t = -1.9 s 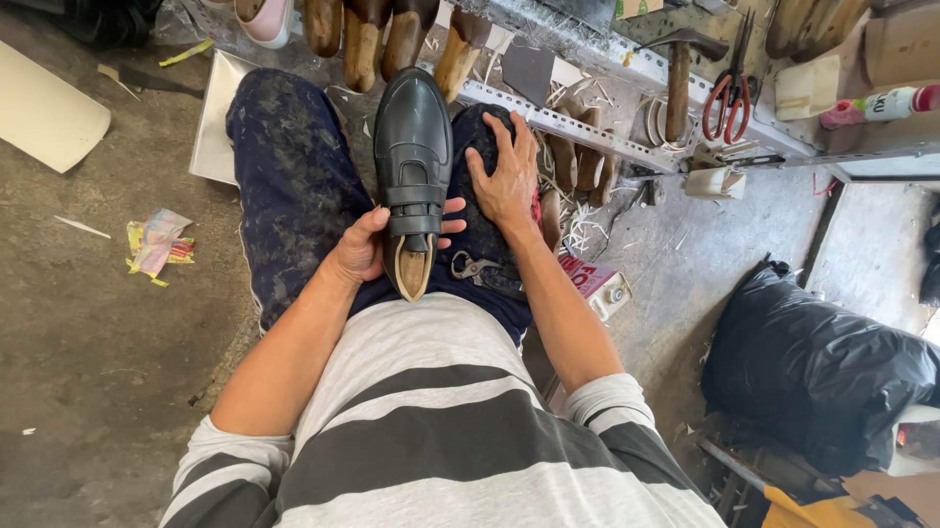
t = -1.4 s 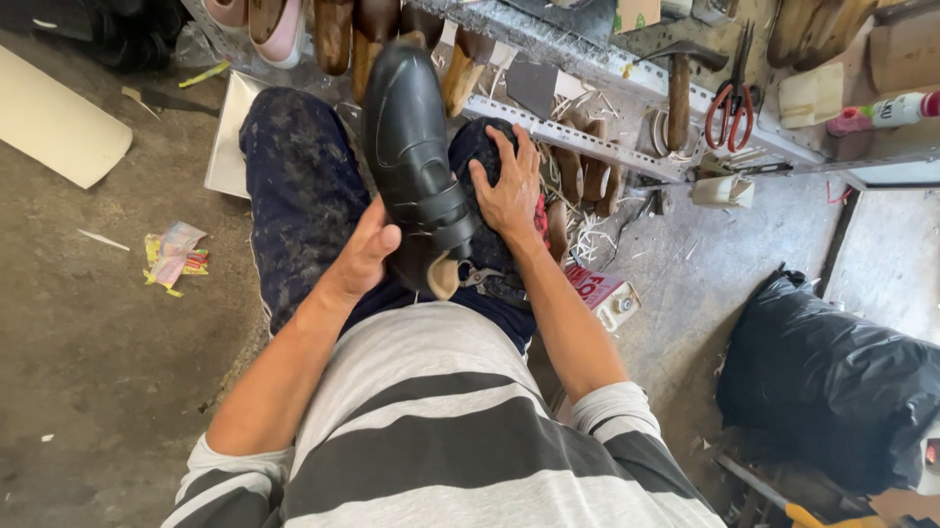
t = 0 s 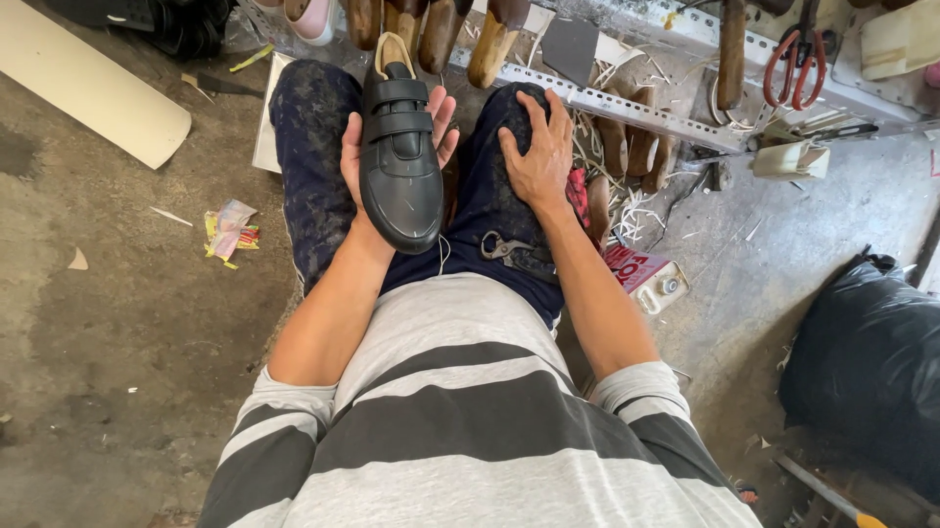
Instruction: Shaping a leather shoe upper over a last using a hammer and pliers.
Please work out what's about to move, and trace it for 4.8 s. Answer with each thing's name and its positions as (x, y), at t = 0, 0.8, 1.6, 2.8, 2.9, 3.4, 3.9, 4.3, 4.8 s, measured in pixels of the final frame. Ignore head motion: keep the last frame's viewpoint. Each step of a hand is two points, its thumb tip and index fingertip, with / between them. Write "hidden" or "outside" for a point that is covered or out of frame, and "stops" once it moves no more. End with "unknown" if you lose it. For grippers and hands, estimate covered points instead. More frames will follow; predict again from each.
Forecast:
black leather strap shoe on a last: (399, 147) (379, 109) (443, 124) (431, 141) (432, 141) (432, 138) (433, 146) (431, 141) (432, 136)
metal pincer pliers: (515, 254) (515, 254) (515, 254) (534, 178) (537, 178) (540, 209) (531, 185) (530, 191) (550, 159)
left hand: (354, 117)/(418, 85) (345, 110)/(354, 81) (514, 132)/(500, 104) (482, 158)/(483, 109) stops
right hand: (505, 128)/(520, 96) (473, 204)/(496, 129) (555, 151)/(555, 123) (538, 200)/(546, 196) (537, 198)/(558, 212) (549, 227)/(554, 209) (550, 207)/(560, 202) (538, 217)/(543, 208) (563, 192)/(576, 183)

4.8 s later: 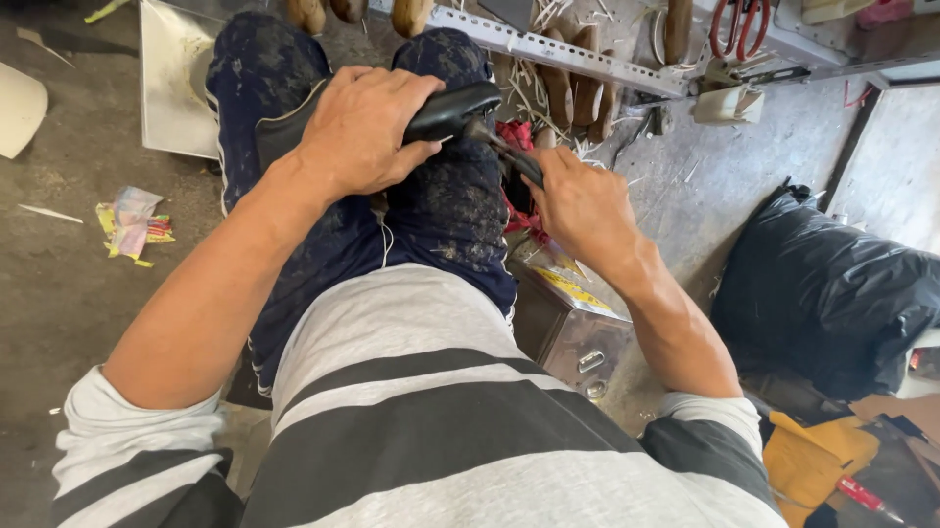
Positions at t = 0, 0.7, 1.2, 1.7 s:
black leather strap shoe on a last: (374, 128) (374, 132) (369, 117) (378, 86)
metal pincer pliers: (510, 151) (494, 167) (494, 185) (518, 226)
left hand: (436, 151)/(437, 97) (435, 150)/(439, 92) (427, 129)/(429, 60) (408, 37)/(412, 25)
right hand: (525, 183)/(538, 172) (531, 184)/(508, 145) (500, 217)/(482, 204) (513, 227)/(490, 218)

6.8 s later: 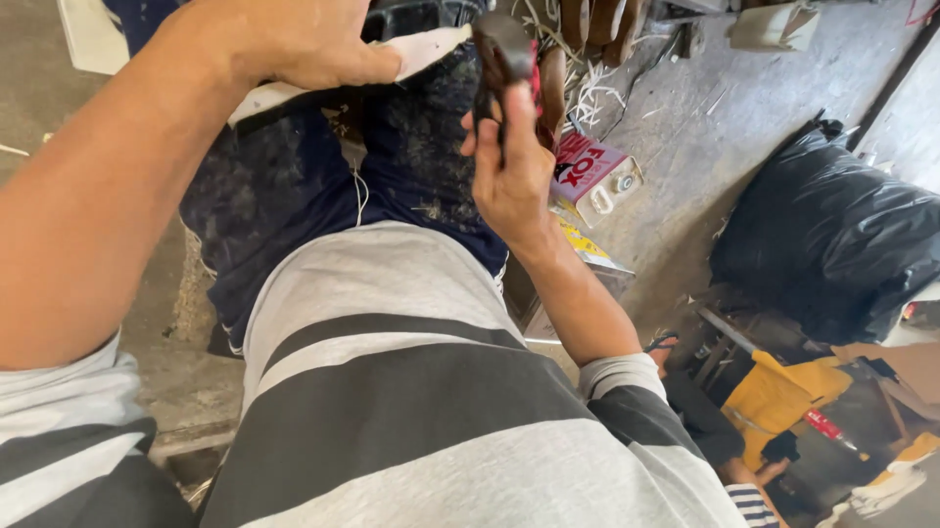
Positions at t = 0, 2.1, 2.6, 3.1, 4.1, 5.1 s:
black leather strap shoe on a last: hidden hidden hidden (345, 75) (339, 81) (370, 75)
metal pincer pliers: (499, 85) (486, 116) (488, 131) (499, 125) (466, 232) (466, 232)
right hand: (483, 133)/(499, 83) (495, 134)/(500, 130) (519, 174)/(513, 123) (503, 153)/(490, 147) (562, 96)/(553, 72) (550, 116)/(554, 93)

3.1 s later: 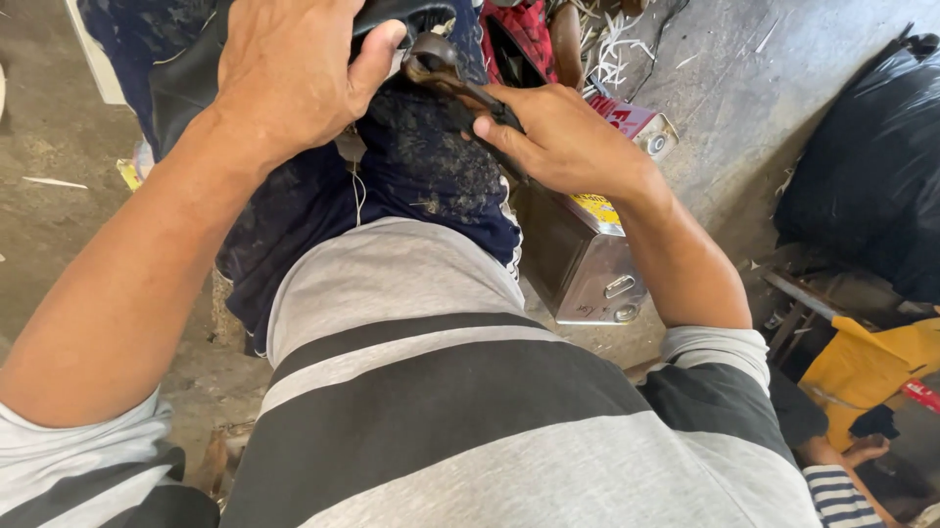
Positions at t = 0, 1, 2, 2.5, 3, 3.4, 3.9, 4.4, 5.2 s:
black leather strap shoe on a last: (301, 62) (296, 69) (330, 58) (326, 58) (368, 173) (318, 63) (333, 66) (334, 68) (327, 61)
metal pincer pliers: (467, 92) (452, 217) stops
wooden-handled cobbler's hammer: hidden hidden (542, 77) (414, 68) (612, 74) (570, 85) (400, 11) outside (485, 122)
left hand: (389, 33)/(353, 17) (413, 47)/(387, 23) (381, 52)/outside (391, 44)/outside (376, 242)/(360, 114) (319, 143)/(273, 22) (352, 119)/(286, 46) (354, 124)/(291, 55) (345, 108)/(274, 42)
right hand: (473, 123)/(470, 117) (536, 48)/(528, 21) (515, 73)/(518, 45) (428, 54)/(431, 4) (592, 74)/(588, 76) (555, 93)/(555, 79) (426, 61)/(439, 37) outside (486, 115)/(485, 122)

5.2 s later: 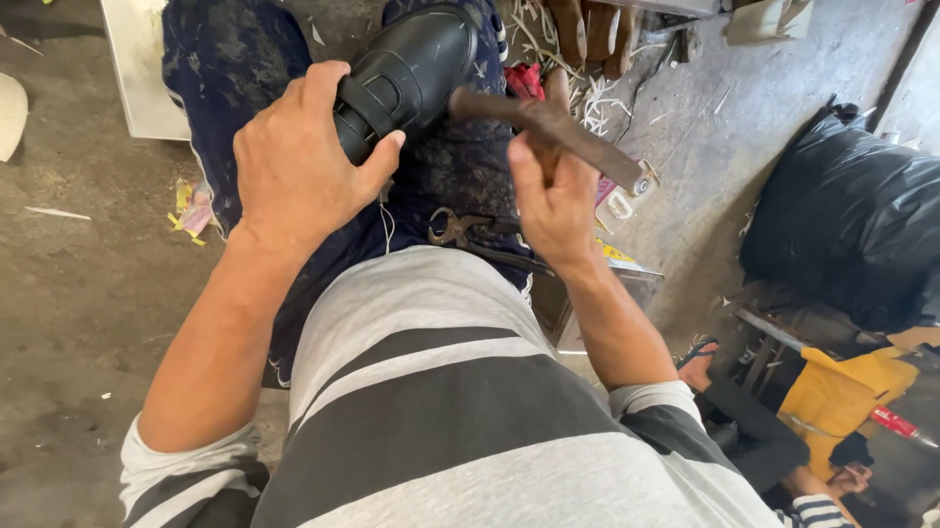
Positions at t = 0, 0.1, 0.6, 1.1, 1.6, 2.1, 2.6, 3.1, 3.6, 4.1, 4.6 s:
black leather strap shoe on a last: (382, 97) (382, 99) (379, 100) (351, 98) (344, 115) (355, 128) (354, 126) (377, 140) (366, 111) (377, 122) (362, 126)
metal pincer pliers: (479, 235) (479, 235) (479, 235) (479, 235) (479, 235) (479, 235) (479, 235) (479, 235) (503, 244) (476, 194) (463, 156)
wooden-handled cobbler's hammer: (546, 139) (584, 134) (548, 80) outside outside outside outside outside outside outside hidden
left hand: (392, 137)/(339, 80) (391, 140)/(338, 81) (396, 145)/(333, 55) (357, 160)/(357, 130) (281, 94)/(358, 65) (271, 95)/(375, 80) (269, 95)/(375, 80) (311, 118)/(371, 89) (390, 161)/(358, 20) (383, 155)/(384, 65) (384, 127)/(392, 73)
right hand: (518, 145)/(515, 152) (555, 131)/(547, 123) (515, 85)/(509, 79) outside (451, 44)/outside (438, 32)/outside (445, 29)/outside (493, 81)/(483, 56) (520, 223)/(509, 230) (465, 215)/(465, 194) (477, 179)/(456, 173)

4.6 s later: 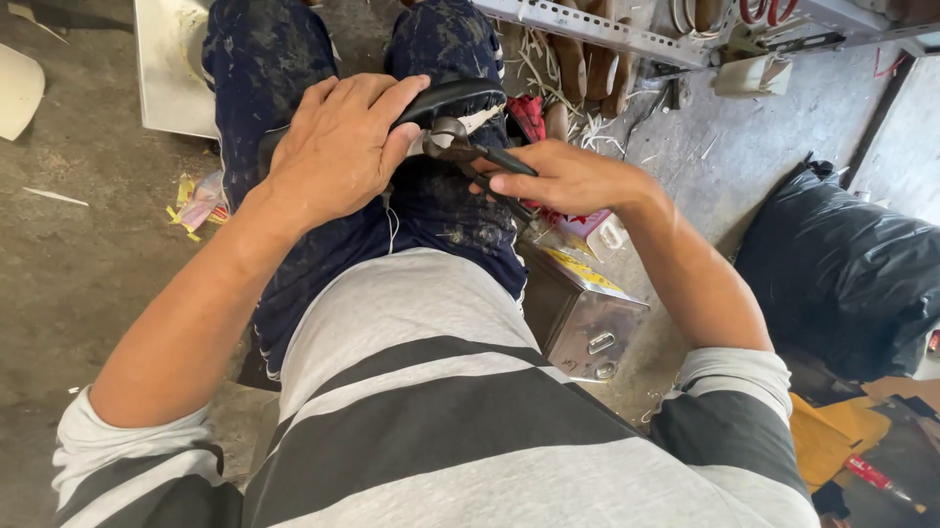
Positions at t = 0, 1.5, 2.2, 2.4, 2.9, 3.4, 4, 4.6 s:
black leather strap shoe on a last: (388, 126) (396, 139) (384, 130) (385, 134) (374, 137) (380, 139) (367, 146) (379, 149)
metal pincer pliers: (482, 158) (466, 236) stops
wooden-handled cobbler's hammer: hidden hidden (565, 129) (538, 137) (513, 132) (558, 131) (470, 133) (571, 88)
left hand: (408, 128)/(421, 82) (435, 113)/(410, 93) (412, 144)/(423, 110) (408, 146)/(420, 102) (403, 147)/(419, 96) (406, 152)/(420, 93) (362, 50)/(404, 90) (333, 183)/(330, 115)
right hand: (492, 183)/(469, 180) (590, 72)/(584, 58) (540, 154)/(529, 155) (508, 152)/(508, 125) (486, 141)/(498, 113) (532, 135)/(524, 154) (456, 146)/(461, 111) (544, 101)/(544, 111)

